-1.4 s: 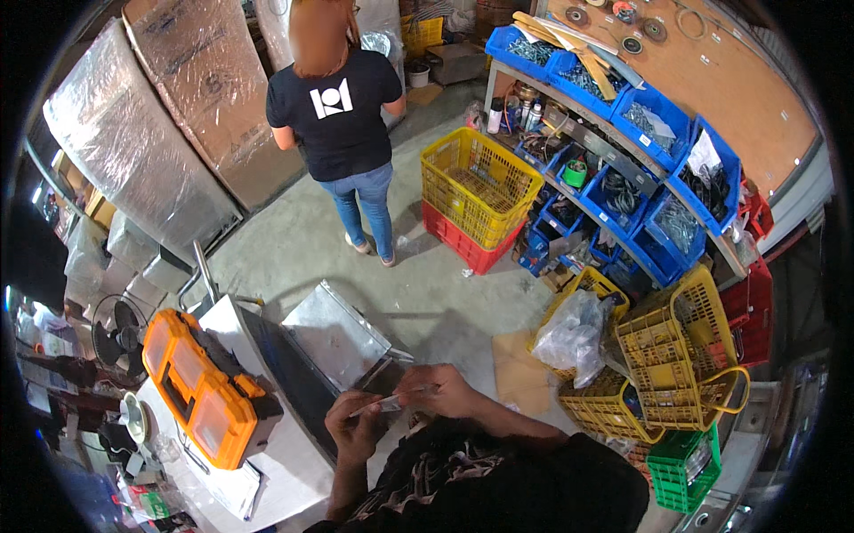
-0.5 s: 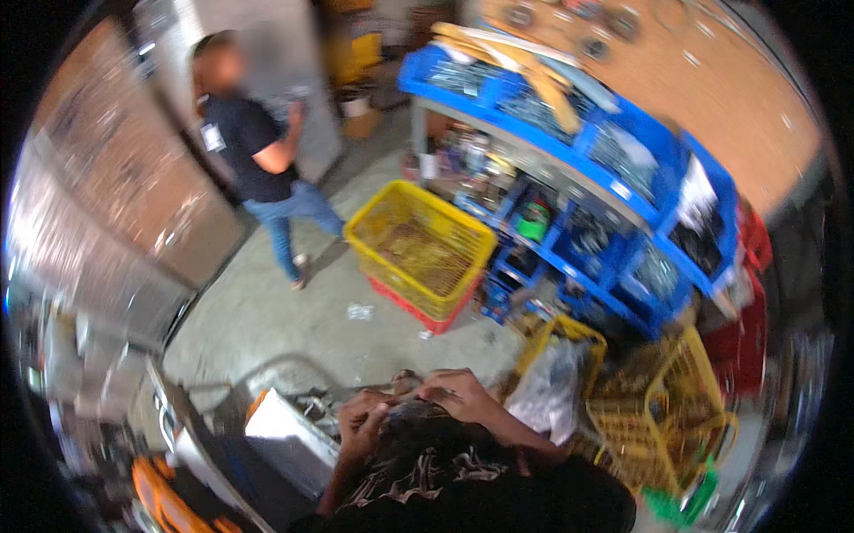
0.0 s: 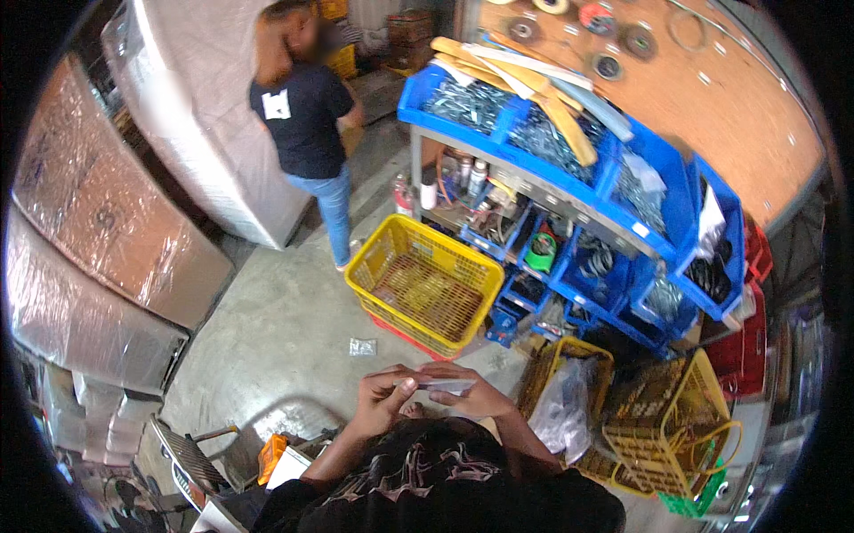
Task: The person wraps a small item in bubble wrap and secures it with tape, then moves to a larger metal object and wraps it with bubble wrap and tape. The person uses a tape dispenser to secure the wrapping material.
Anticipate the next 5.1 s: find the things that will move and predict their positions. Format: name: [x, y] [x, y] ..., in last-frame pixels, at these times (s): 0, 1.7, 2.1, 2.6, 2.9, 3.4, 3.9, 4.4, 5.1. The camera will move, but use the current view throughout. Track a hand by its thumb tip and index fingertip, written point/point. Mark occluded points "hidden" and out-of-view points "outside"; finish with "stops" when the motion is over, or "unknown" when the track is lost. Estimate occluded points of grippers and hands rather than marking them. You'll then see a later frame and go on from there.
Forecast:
small clear bag of hardware: [440, 386] [447, 298] [538, 262] [591, 155] [591, 154] [672, 214] hidden hidden hidden
left hand: [409, 381]/[420, 382] [302, 307]/[308, 312] [316, 310]/[318, 315] [323, 341]/[327, 346] [313, 383]/[318, 387] [318, 395]/[324, 398] [382, 471]/[388, 470] [486, 454]/[489, 454] [561, 517]/[564, 512]
right hand: [431, 395]/[422, 372] [453, 293]/[447, 290] [546, 255]/[534, 254] [596, 151]/[586, 154] [599, 155]/[588, 152] [662, 217]/[656, 208] [460, 273]/[464, 267] [431, 277]/[424, 269] outside

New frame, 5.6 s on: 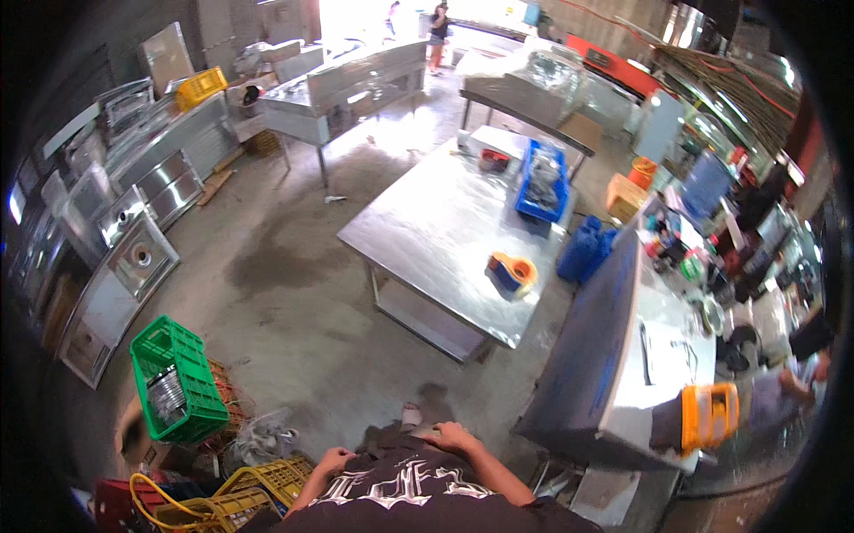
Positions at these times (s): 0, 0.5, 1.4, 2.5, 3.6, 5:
orange and blue tape dispenser: [511, 273] [511, 273] [511, 273] [511, 273] [517, 278] [509, 137]
left hand: [357, 454]/[351, 456] [324, 336]/[322, 340] [321, 99]/[331, 94] [402, 99]/[403, 102] [431, 150]/[430, 152] [512, 92]/[517, 94]
right hand: [426, 439]/[434, 434] [395, 354]/[402, 354] [333, 212]/[339, 216] [419, 161]/[415, 167] [499, 302]/[514, 303] [501, 146]/[502, 151]

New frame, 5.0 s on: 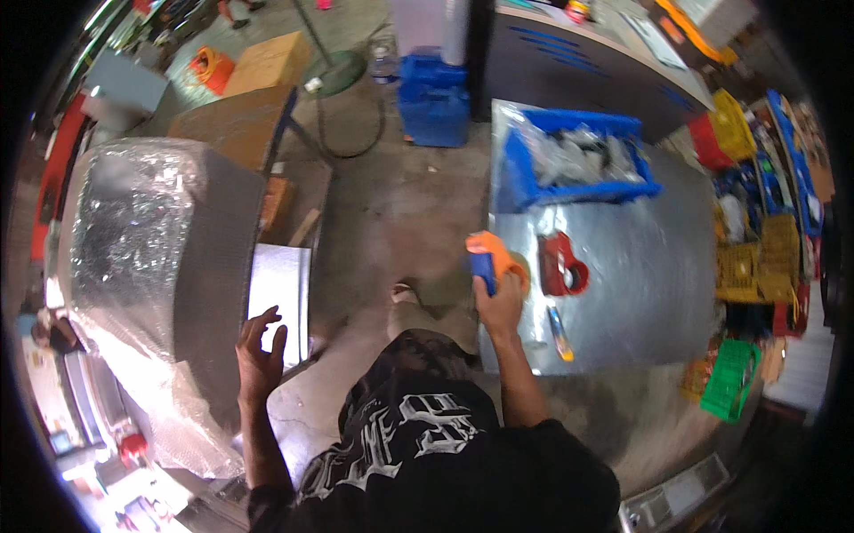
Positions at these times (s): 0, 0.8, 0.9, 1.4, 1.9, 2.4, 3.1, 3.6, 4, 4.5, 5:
orange and blue tape dispenser: [496, 265] [495, 255] [495, 255] [495, 255] [495, 255] [506, 258] [326, 208] [195, 165] [201, 159] [257, 188] [272, 209]
large bubble wrap sheet: [147, 286] [157, 243] [157, 245] [155, 253] [162, 247] [163, 225] [175, 226] [147, 212] [145, 207] [143, 200] [146, 229]
left hand: [276, 328]/[270, 309] [213, 154]/[211, 144] [219, 155]/[216, 146] [227, 164]/[225, 155] [229, 165]/[229, 156] [221, 163]/[228, 151] [237, 176]/[234, 172] [256, 173]/[277, 175] [237, 169]/[267, 172] [232, 167]/[260, 150] [242, 207]/[239, 174]
right hand: [479, 279]/[500, 271] [227, 188]/[245, 154] [215, 179]/[233, 154] [228, 179]/[226, 185] [189, 285]/[167, 249] [513, 251]/[529, 250] [314, 225]/[336, 206] [176, 160]/[215, 165] [183, 162]/[229, 163] [248, 187]/[267, 196] [260, 207]/[269, 211]

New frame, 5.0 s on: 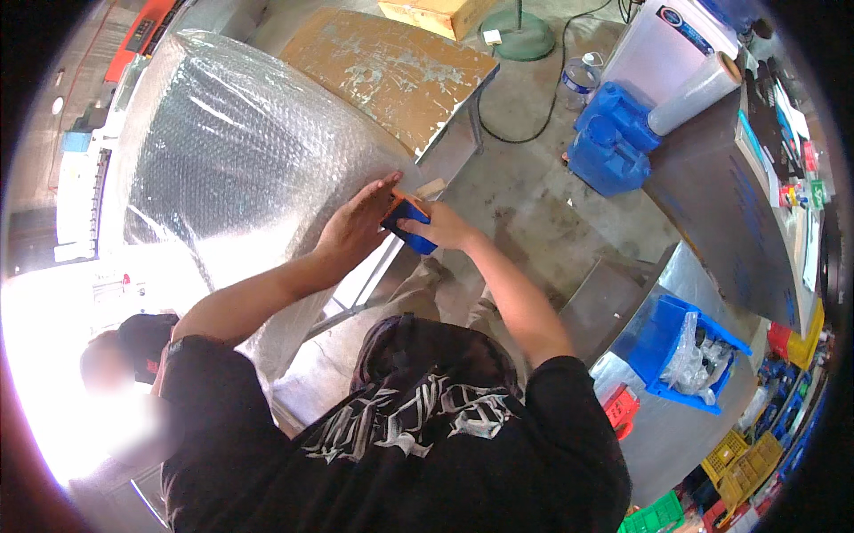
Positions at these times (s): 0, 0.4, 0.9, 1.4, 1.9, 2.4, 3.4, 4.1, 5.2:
orange and blue tape dispenser: [412, 224] [445, 235] [480, 316] [218, 339] [320, 299] [363, 290] [265, 371] [332, 340] [465, 85]
large bubble wrap sheet: [240, 180] [246, 175] [246, 216] [256, 232] [270, 230] [260, 225] [255, 262] [272, 238] [243, 201]
left hand: [383, 224]/[392, 181] [372, 210]/[386, 182] [436, 232]/[436, 219] [285, 317]/[297, 310] [291, 316]/[306, 310] [253, 335]/[269, 323] [280, 333]/[299, 342] [337, 319]/[327, 295] [305, 141]/[247, 145]
right hand: [403, 226]/[407, 221] [424, 236]/[437, 229] [486, 303]/[492, 306] [305, 271]/[332, 290] [365, 270]/[382, 277] [379, 264]/[399, 271] [311, 330]/[334, 330] [356, 314]/[369, 304] [473, 114]/[484, 126]

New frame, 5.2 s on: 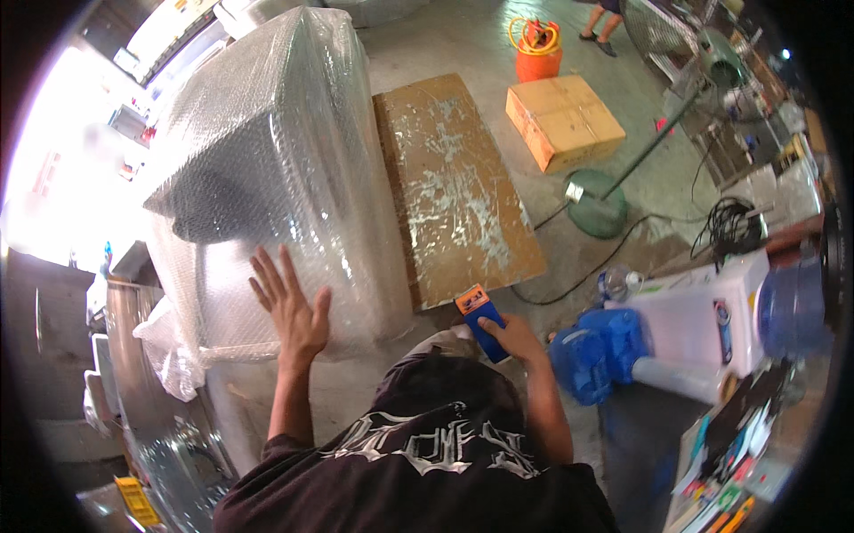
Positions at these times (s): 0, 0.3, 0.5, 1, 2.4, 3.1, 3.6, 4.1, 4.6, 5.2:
orange and blue tape dispenser: [483, 324] [482, 271] [470, 227] [479, 210] [467, 211] [466, 214] [489, 213] hidden hidden [487, 207]
large bubble wrap sheet: [267, 200] [267, 200] [267, 200] [267, 200] [213, 238] [241, 209] [245, 222] [280, 210] [245, 194] [266, 216]
left hand: [328, 286]/[280, 247] [326, 294]/[274, 267] [355, 360]/[316, 362] [209, 381]/[191, 382] [94, 370]/[79, 284] [35, 261]/[41, 257] [117, 239]/[103, 248] [152, 260]/[153, 263] [120, 126]/[110, 117] [124, 234]/[121, 238]
right hand: [481, 320]/[485, 324] [480, 275]/[489, 261] [473, 242]/[482, 219] [477, 223]/[491, 196] [464, 224]/[486, 208] [464, 235]/[485, 216] [474, 231]/[496, 211] [473, 222]/[496, 205] [484, 233]/[507, 220] [473, 228]/[492, 217]

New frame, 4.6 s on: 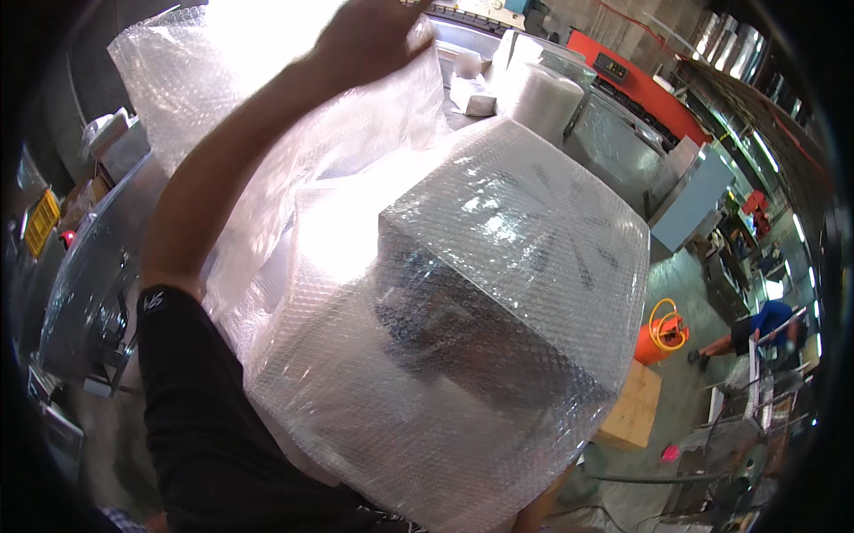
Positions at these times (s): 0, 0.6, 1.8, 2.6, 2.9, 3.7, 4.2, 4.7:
large bubble wrap sheet: [400, 260] [380, 273] [515, 364] [493, 311] [554, 404] [554, 304] [520, 251] [552, 262]
left hand: [407, 49]/[412, 23] [252, 124]/[244, 120] [314, 336]/[135, 333] [244, 517]/[221, 497] [301, 510]/[231, 496] unknown
right hand: [524, 461]/[543, 462] [519, 451]/[535, 451] [512, 464]/[524, 452] [609, 314]/[614, 310] [540, 129]/[551, 95] [548, 49]/[544, 45] [587, 153]/[576, 129] [577, 169]/[559, 157]

